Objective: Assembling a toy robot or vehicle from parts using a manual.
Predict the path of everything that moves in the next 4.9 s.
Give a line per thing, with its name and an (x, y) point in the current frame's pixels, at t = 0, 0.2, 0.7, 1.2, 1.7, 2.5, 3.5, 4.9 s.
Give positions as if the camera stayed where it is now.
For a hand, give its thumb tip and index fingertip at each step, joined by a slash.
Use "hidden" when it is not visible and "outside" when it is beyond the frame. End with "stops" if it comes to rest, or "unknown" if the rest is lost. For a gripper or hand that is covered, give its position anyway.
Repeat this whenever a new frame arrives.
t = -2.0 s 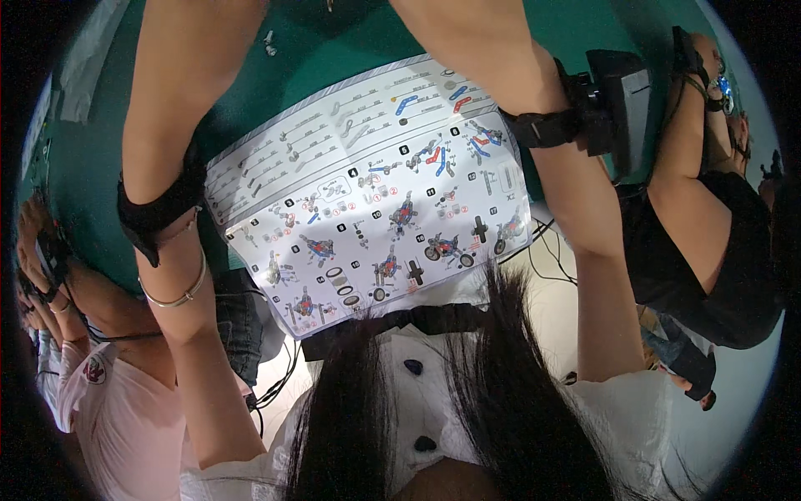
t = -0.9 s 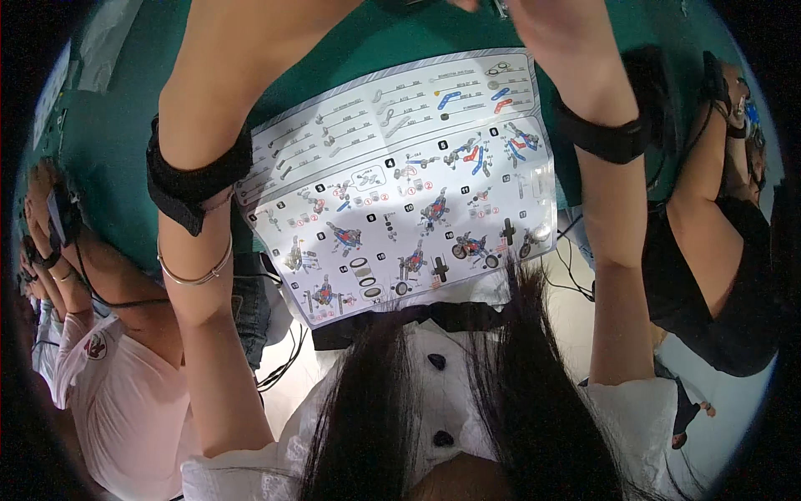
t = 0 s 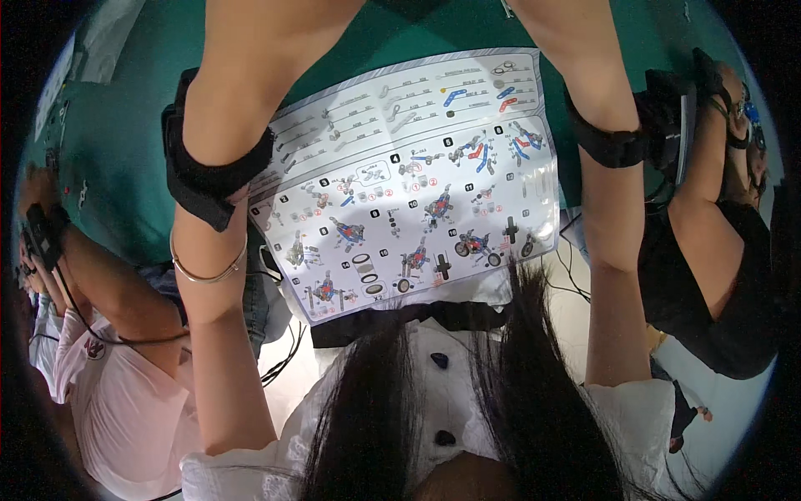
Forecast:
flat five-hole metal strip: hidden hidden hidden hidden hidden hidden outside (241, 6)
left hand: outside outside outside outside outside outside outside (236, 9)/outside

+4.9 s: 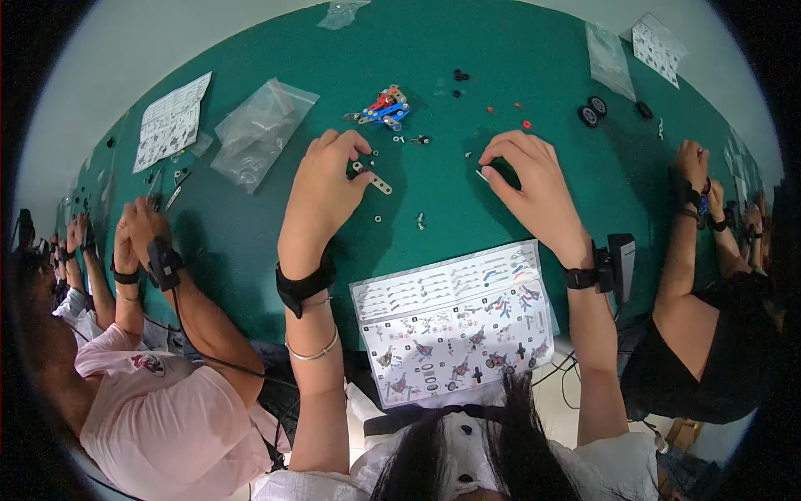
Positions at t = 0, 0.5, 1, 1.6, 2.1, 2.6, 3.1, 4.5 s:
flat five-hole metal strip: (372, 178) (367, 187) (370, 171) (335, 122) (334, 123) (300, 118) (322, 118) (469, 189)
short silver screw: hidden (522, 211) (522, 211) (522, 211) (522, 211) (522, 211) hidden (482, 177)
left hand: (364, 175)/(363, 152) (364, 190)/(360, 179) (365, 183)/(363, 169) (334, 113)/(329, 109) (332, 119)/(335, 128) (299, 121)/(303, 115) (318, 121)/(317, 124) (475, 193)/(472, 186)
right hand: (496, 172)/(497, 162) (508, 161)/(510, 153) (493, 159)/(489, 148) (540, 160)/(536, 151) (472, 202)/(465, 189) (533, 202)/(530, 191) (527, 213)/(527, 201) (485, 190)/(484, 174)

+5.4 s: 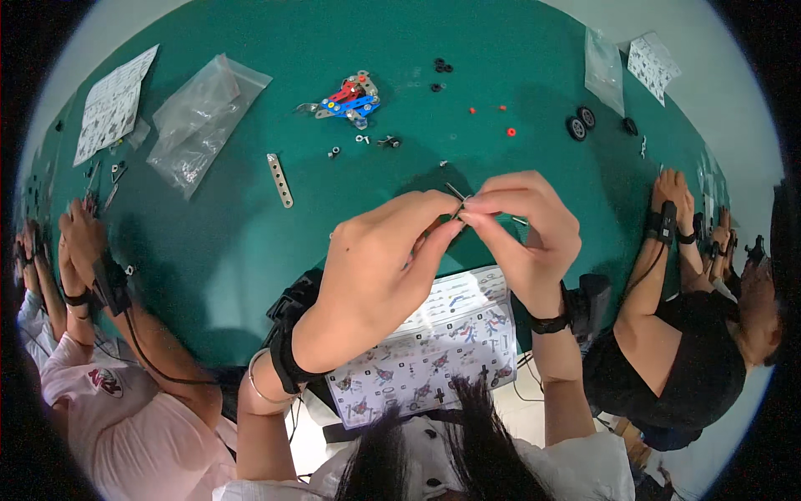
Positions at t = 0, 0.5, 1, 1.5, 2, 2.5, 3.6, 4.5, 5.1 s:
flat five-hole metal strip: (456, 215) (462, 220) (502, 219) (497, 228) (493, 231) (467, 218) (457, 233) (473, 225) (463, 220)
short silver screw: (466, 202) (469, 207) hidden hidden hidden (485, 185) (476, 204) (475, 219) (469, 209)
small silver nut: (359, 138) (359, 138) hidden hidden hidden hidden hidden (474, 219) (468, 211)
left hand: (447, 231)/(449, 211) (455, 239)/(457, 217) (351, 153)/(354, 138) (359, 134)/(356, 131) (358, 137)/(361, 127) (352, 144)/(355, 133) (390, 172)/(393, 158) (461, 228)/(467, 203) (455, 217)/(450, 194)
right hand: (465, 219)/(474, 203) (467, 220)/(474, 202) (510, 194)/(516, 182) (504, 200)/(507, 188) (498, 199)/(500, 185) (490, 187)/(488, 177) (479, 214)/(478, 195) (478, 233)/(479, 210) (472, 219)/(468, 195)

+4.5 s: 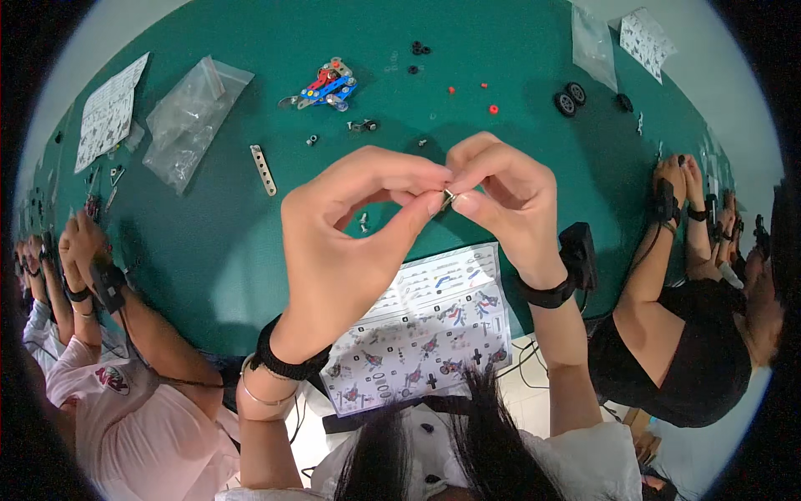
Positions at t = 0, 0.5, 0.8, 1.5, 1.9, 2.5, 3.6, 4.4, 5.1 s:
flat five-hole metal strip: (447, 200) (437, 197) (448, 209) (456, 221) (456, 220) (456, 208) (442, 202) (431, 202) (420, 193)
short silver screw: (448, 194) (442, 185) (453, 192) (458, 214) (457, 218) (456, 208) (442, 200) (431, 200) hidden
small silver nut: (444, 193) (438, 185) (450, 193) (452, 211) (450, 219) (449, 206) (437, 200) (427, 200) hidden
left hand: (433, 203)/(437, 178) (426, 193)/(419, 170) (438, 194)/(423, 165) (443, 226)/(440, 200) (447, 239)/(446, 207) (436, 219)/(437, 194) (426, 214)/(425, 198) (418, 215)/(415, 197) (401, 181)/(397, 170)
right hand: (452, 208)/(451, 185) (447, 195)/(441, 171) (449, 201)/(448, 175) (447, 224)/(457, 198) (453, 226)/(469, 204) (453, 214)/(464, 193) (448, 202)/(453, 193) (437, 203)/(444, 193) (423, 189)/(423, 173)

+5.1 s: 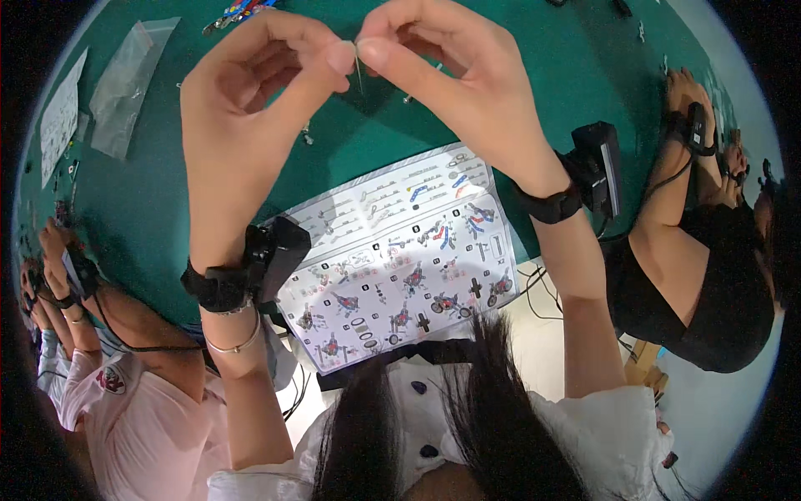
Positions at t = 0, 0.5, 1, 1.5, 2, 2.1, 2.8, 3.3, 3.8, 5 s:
flat five-hole metal strip: (358, 69) (347, 58) (339, 62) (332, 66) (315, 59) (316, 53) outside outside outside outside
short silver screw: hidden hidden hidden hidden (315, 35) (321, 30) outside outside hidden outside
small silver nut: hidden hidden hidden hidden (308, 34) (317, 29) outside outside hidden outside
left hand: (329, 57)/(327, 49) (310, 42)/(308, 47) (288, 44)/(289, 46) (288, 51)/(285, 54) (292, 50)/(283, 48) (277, 48)/(272, 47) (255, 87)/(250, 75) (145, 116)/(141, 97) (248, 94)/(231, 55) (380, 94)/(388, 80)
right hand: (359, 60)/(361, 47) (354, 38)/(358, 47) (344, 38)/(351, 38) (343, 47)/(347, 46) (327, 53)/(316, 45) (331, 42)/(311, 40) outside outside outside outside

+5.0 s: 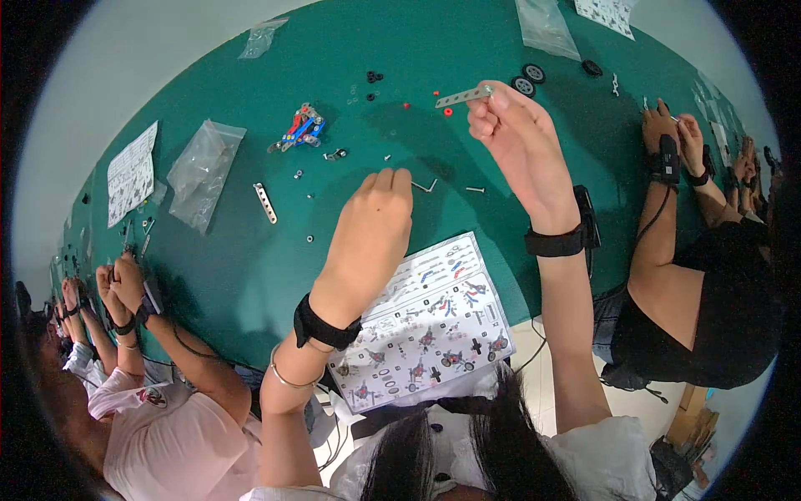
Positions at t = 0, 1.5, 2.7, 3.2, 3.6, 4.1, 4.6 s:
flat five-hole metal strip: (463, 96) (451, 109) (436, 121) (422, 134) (424, 134) (442, 120) (458, 108)
flat five-hole metal strip: (265, 203) (260, 194) (305, 265) (312, 267) (264, 243) (273, 235) (273, 235)
short silver screw: (488, 90) (474, 102) (456, 113) (441, 125) (443, 124) (460, 112) (480, 100)
small silver nut: (488, 90) (474, 102) (456, 113) (441, 125) (443, 124) (460, 112) (480, 100)
left hand: (398, 206)/(402, 197) (269, 197)/(256, 186) (299, 253)/(289, 242) (315, 276)/(318, 260) (276, 233)/(272, 226) (257, 226)/(248, 213) (280, 190)/(279, 183)
right hand: (500, 96)/(477, 97) (481, 104)/(463, 107) (464, 113)/(449, 121) (449, 125)/(434, 132) (449, 124)/(434, 131) (468, 114)/(448, 115) (487, 105)/(468, 105)

